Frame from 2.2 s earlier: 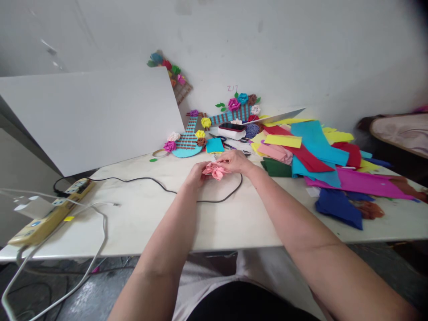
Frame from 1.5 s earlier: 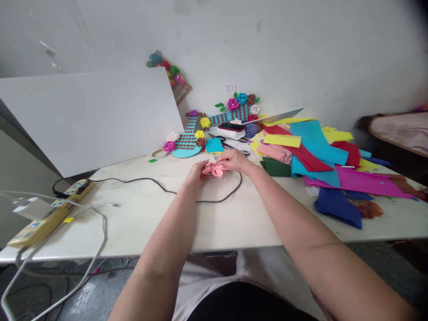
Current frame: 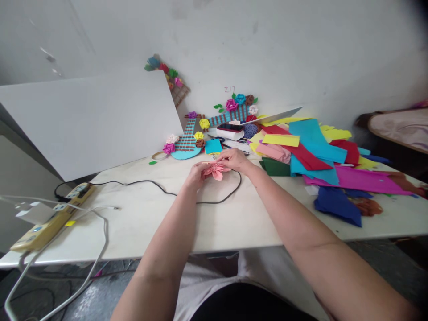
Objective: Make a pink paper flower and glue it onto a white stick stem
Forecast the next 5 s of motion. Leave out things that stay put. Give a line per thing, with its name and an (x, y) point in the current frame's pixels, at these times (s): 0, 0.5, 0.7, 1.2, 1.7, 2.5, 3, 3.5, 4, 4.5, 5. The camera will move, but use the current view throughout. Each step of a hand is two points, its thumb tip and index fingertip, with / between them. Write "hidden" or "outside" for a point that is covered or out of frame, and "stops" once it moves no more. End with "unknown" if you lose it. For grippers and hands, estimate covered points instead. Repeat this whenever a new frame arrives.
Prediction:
right hand: (218, 162)/(215, 162) (217, 161)/(214, 161) (217, 161)/(214, 161) (217, 162)/(213, 161) (216, 160)/(226, 167) (216, 160)/(229, 166) (217, 161)/(221, 166) (217, 162)/(220, 166) (216, 160)/(219, 165) (214, 157)/(215, 162) (213, 157)/(215, 162)

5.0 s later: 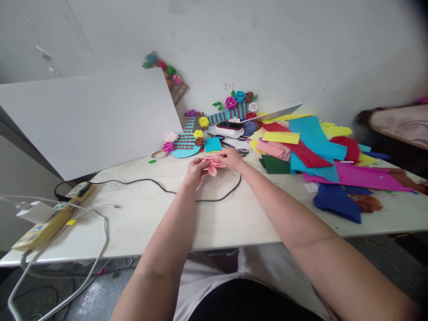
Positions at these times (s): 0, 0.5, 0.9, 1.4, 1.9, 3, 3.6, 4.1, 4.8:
thin pale stick: (207, 157) (215, 155) (220, 156) (216, 153) hidden (223, 146) (215, 144) (213, 145) (217, 153)
right hand: (212, 155)/(214, 160) (218, 155)/(220, 161) (227, 153)/(228, 159) (225, 150)/(229, 157) (229, 152)/(230, 158) (220, 162)/(222, 163) (217, 163)/(221, 164) (220, 151)/(222, 158) (219, 157)/(214, 154)

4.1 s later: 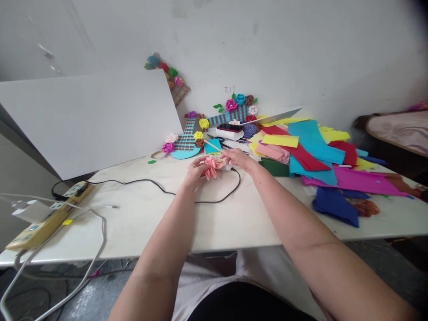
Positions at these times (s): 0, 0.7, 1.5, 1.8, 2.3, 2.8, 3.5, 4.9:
thin pale stick: (213, 146) (217, 155) (211, 153) (210, 154) (208, 152) (209, 149) (212, 152) (215, 161)
left hand: (211, 166)/(209, 159) (216, 166)/(213, 163) (216, 167)/(214, 160) (217, 169)/(215, 165) (220, 170)/(217, 167) (217, 166)/(216, 167) (214, 163)/(212, 167) (210, 162)/(210, 167)
right hand: (220, 152)/(222, 160) (219, 159)/(214, 156) (216, 163)/(217, 162) (214, 165)/(217, 164) (214, 163)/(216, 162) (215, 162)/(217, 162) (218, 155)/(221, 162) (218, 164)/(211, 162)

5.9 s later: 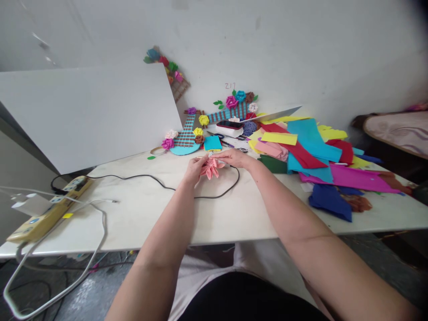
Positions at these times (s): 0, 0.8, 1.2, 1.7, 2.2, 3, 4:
pink paper flower: (212, 168) (212, 168) (212, 168) (210, 166) (212, 167) (203, 159) (200, 158)
thin pale stick: (216, 157) (217, 158) (217, 158) (218, 158) (219, 154) (213, 144) (208, 143)
white hot glue gun: hidden hidden hidden hidden hidden (218, 158) (232, 142)
left hand: (211, 154)/(209, 164) (211, 160)/(211, 163) (211, 161)/(211, 164) (210, 158)/(213, 163) (209, 157)/(209, 164) (198, 150)/(198, 156) (193, 148)/(196, 155)
right hand: (218, 162)/(210, 158) (218, 160)/(209, 158) (218, 160)/(210, 158) (216, 160)/(210, 158) (221, 159)/(212, 152) (222, 160)/(221, 158) (231, 153)/(232, 153)

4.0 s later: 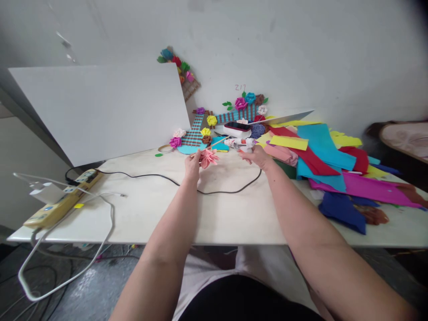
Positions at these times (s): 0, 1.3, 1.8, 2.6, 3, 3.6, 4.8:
white hot glue gun: (240, 144) (223, 148) stops
right hand: (239, 154)/(240, 155) (226, 159)/(225, 155) (226, 159)/(226, 157) stops

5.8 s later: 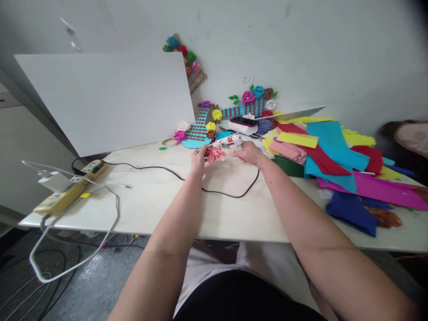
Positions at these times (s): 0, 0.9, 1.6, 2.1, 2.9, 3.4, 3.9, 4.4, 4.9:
pink paper flower: (214, 154) (214, 154) (213, 153) (203, 148) (216, 154) (222, 160) stops
thin pale stick: hidden hidden hidden (219, 146) (231, 140) (223, 147) (226, 151) (226, 152) hidden
white hot glue gun: (229, 141) (230, 141) (239, 135) (243, 143) (236, 156) (236, 156) hidden hidden hidden
left hand: (207, 142)/(212, 148) (207, 143)/(212, 147) (205, 143)/(210, 147) (193, 140)/(198, 145) (210, 145)/(211, 150) (219, 149)/(218, 155) (223, 152)/(222, 158) stops
right hand: (231, 154)/(232, 153) (233, 154)/(234, 153) (238, 148)/(244, 151) (245, 153)/(244, 149) (242, 146)/(241, 146) (229, 146)/(227, 148) (227, 151)/(225, 154) stops

